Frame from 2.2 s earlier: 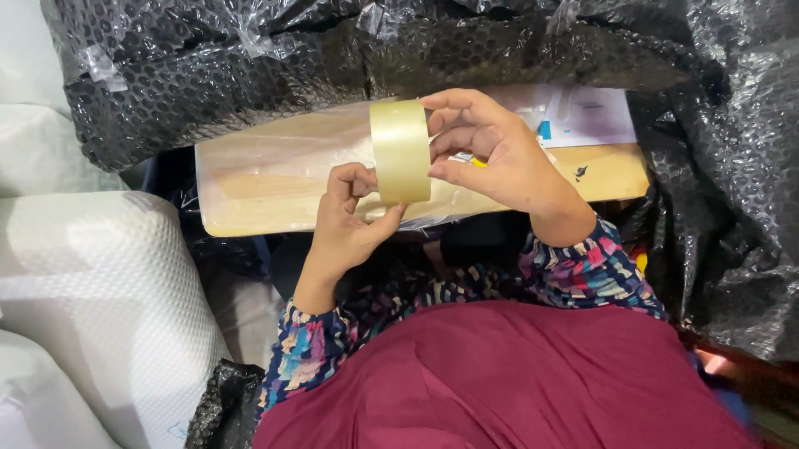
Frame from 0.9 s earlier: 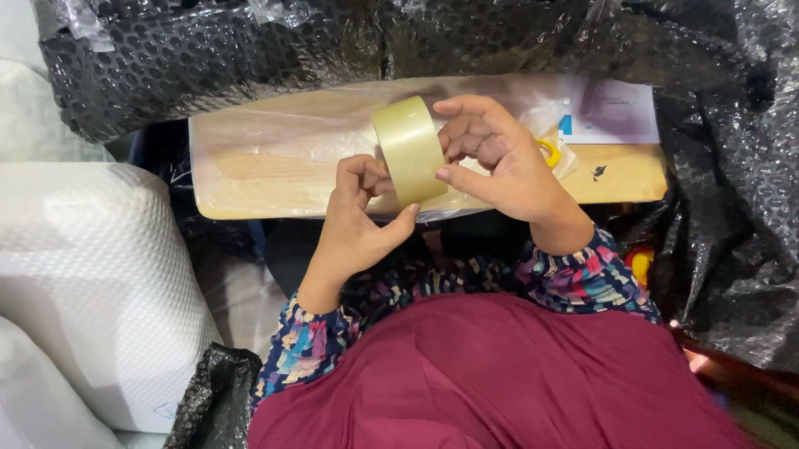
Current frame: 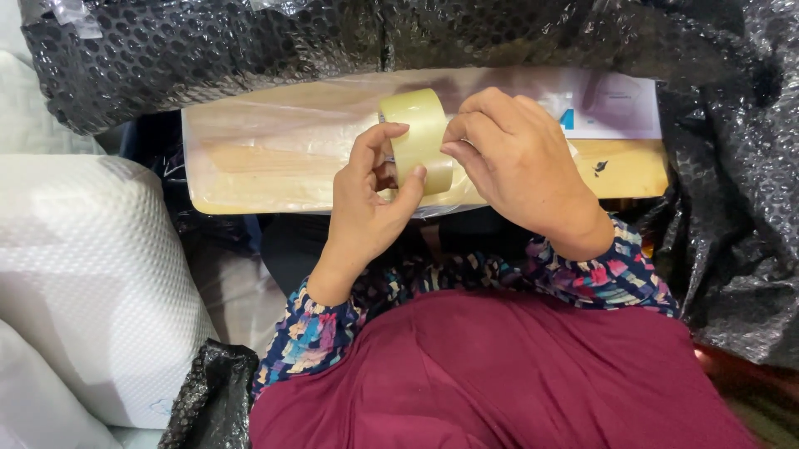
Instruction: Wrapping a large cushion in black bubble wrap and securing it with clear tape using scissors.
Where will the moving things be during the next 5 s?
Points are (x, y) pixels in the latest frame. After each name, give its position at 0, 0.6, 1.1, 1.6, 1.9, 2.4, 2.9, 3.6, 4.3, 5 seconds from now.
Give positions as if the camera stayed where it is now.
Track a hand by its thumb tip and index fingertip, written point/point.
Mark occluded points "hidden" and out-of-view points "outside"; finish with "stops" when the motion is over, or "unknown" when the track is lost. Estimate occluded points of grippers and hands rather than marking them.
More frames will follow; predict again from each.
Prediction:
roll of clear packing tape: (417, 142) (417, 143) (414, 141) (414, 141) (415, 141) (416, 143) (415, 142) (421, 139) (420, 176) (433, 140)
left hand: (420, 179)/(404, 128) (422, 178)/(404, 128) (421, 175)/(413, 151) (425, 179)/(412, 154) (427, 182)/(412, 153) (431, 185)/(404, 142) (442, 202)/(405, 141) (445, 197)/(405, 149) (408, 180)/(413, 132) (437, 188)/(409, 131)
right hand: (448, 143)/(454, 137) (445, 158)/(436, 137) (447, 158)/(435, 137) (445, 160)/(439, 151) (439, 160)/(433, 151) (434, 162)/(433, 152) (425, 168)/(426, 159) (435, 160)/(431, 154) (456, 175)/(434, 123) (446, 155)/(447, 105)

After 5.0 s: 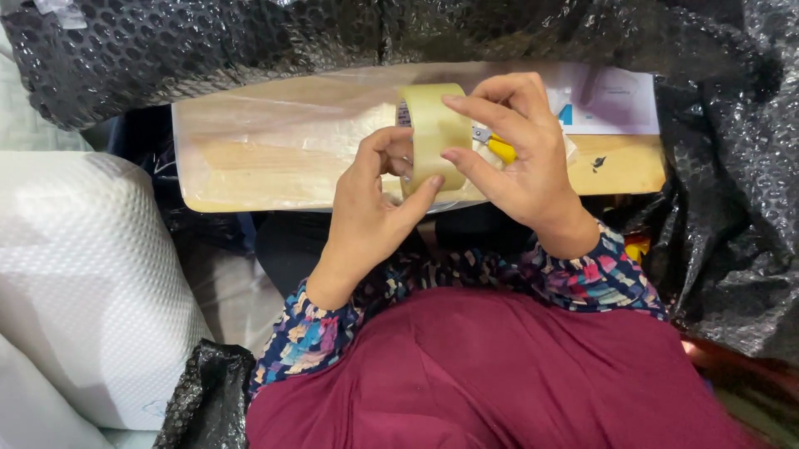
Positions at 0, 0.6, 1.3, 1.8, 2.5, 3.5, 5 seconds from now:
left hand: (436, 187)/(409, 130) (433, 174)/(428, 125) (419, 160)/(414, 151) (427, 158)/(424, 139) (425, 163)/(418, 155) (422, 156)/(418, 150) (423, 178)/(404, 125)
right hand: (446, 154)/(448, 104) (441, 146)/(442, 137) (449, 153)/(456, 150) (450, 147)/(451, 139) (441, 162)/(446, 155) (432, 158)/(435, 151) (428, 149)/(423, 147)

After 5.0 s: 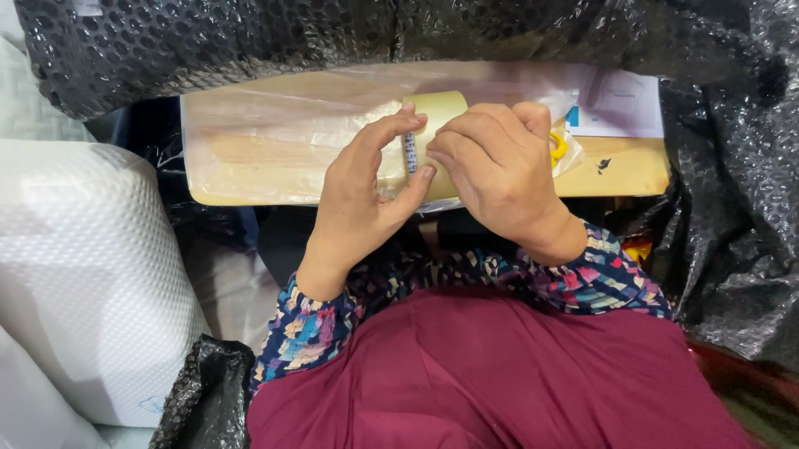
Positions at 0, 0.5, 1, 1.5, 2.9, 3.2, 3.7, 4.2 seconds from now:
left hand: (429, 175)/(411, 121) (431, 178)/(416, 125) (428, 172)/(419, 119) (454, 173)/(433, 120) (451, 173)/(430, 116) (455, 174)/(429, 122) stops
right hand: (435, 146)/(430, 144) (433, 143)/(438, 140) (458, 174)/(459, 129) (464, 149)/(470, 146) (440, 153)/(440, 142) (438, 145)/(445, 142) (444, 145)/(447, 143) (447, 140)/(446, 135)

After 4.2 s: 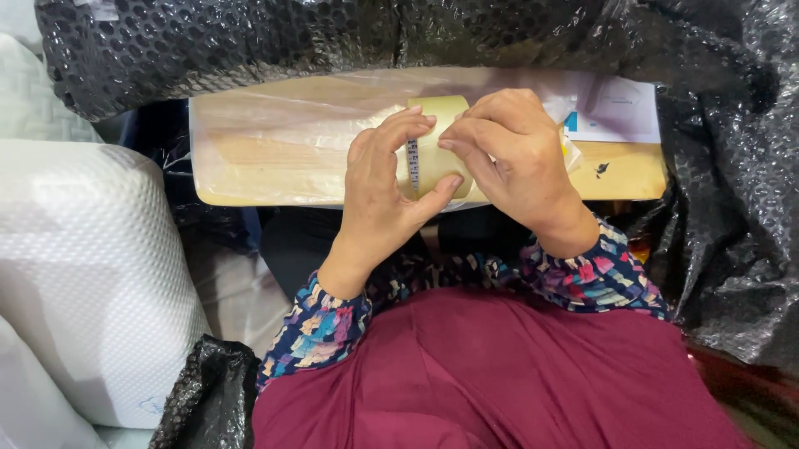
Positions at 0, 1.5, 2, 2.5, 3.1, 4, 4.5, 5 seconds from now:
left hand: (458, 180)/(427, 128) (421, 156)/(421, 128) (421, 152)/(417, 148) (426, 132)/(424, 136) (456, 180)/(432, 118) (452, 181)/(425, 110) (452, 186)/(432, 111) (435, 162)/(439, 145)
right hand: (448, 145)/(446, 139) (439, 146)/(445, 145) (441, 143)/(446, 142) (442, 127)/(444, 130) (447, 135)/(449, 140) (440, 145)/(441, 137) (468, 155)/(462, 94) (471, 155)/(473, 149)

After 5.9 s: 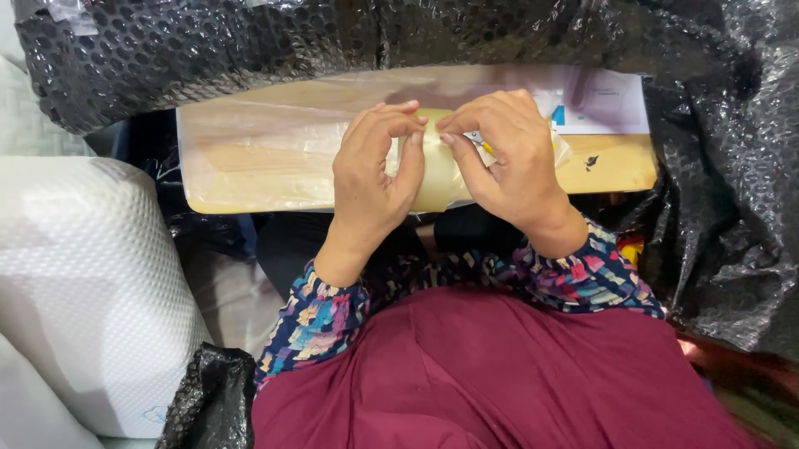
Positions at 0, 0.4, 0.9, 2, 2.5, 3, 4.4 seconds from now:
roll of clear packing tape: (432, 161) (428, 162) (421, 160) (416, 153) (412, 154) (408, 155) (417, 154)
left hand: (418, 131)/(425, 131) (420, 127)/(424, 128) (413, 131)/(413, 120) (404, 137)/(425, 127) (415, 139)/(415, 132) (413, 127)/(406, 116) (421, 125)/(390, 105)
right hand: (443, 128)/(443, 136) (446, 125)/(447, 131) (448, 129)/(442, 126) (437, 119)/(443, 87) (438, 126)/(436, 72) (433, 124)/(440, 70) (435, 176)/(448, 112)

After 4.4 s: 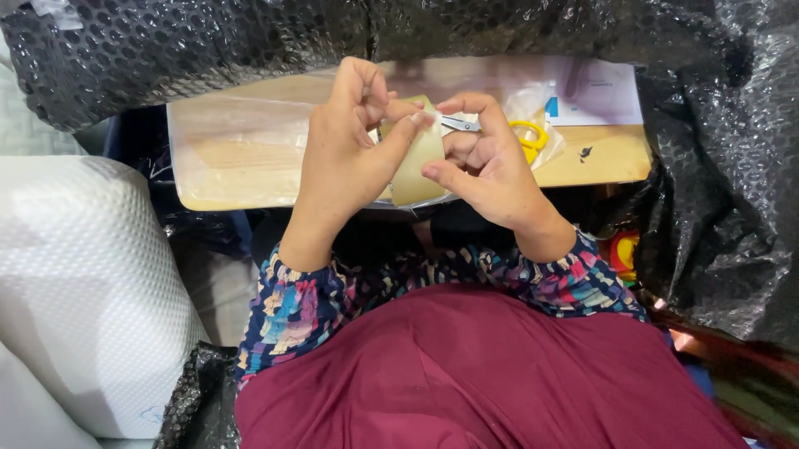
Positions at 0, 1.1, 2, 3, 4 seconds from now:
yellow-handled scissors: (496, 133) (493, 133) (508, 127) (523, 112) (532, 100)
left hand: (417, 123)/(384, 104) (418, 111)/(376, 84) (411, 109)/(387, 90) (402, 115)/(423, 93) (409, 114)/(419, 113)
right hand: (433, 175)/(445, 110) (503, 136)/(507, 120) (536, 142)/(524, 108) (552, 139)/(524, 91) (564, 130)/(538, 78)

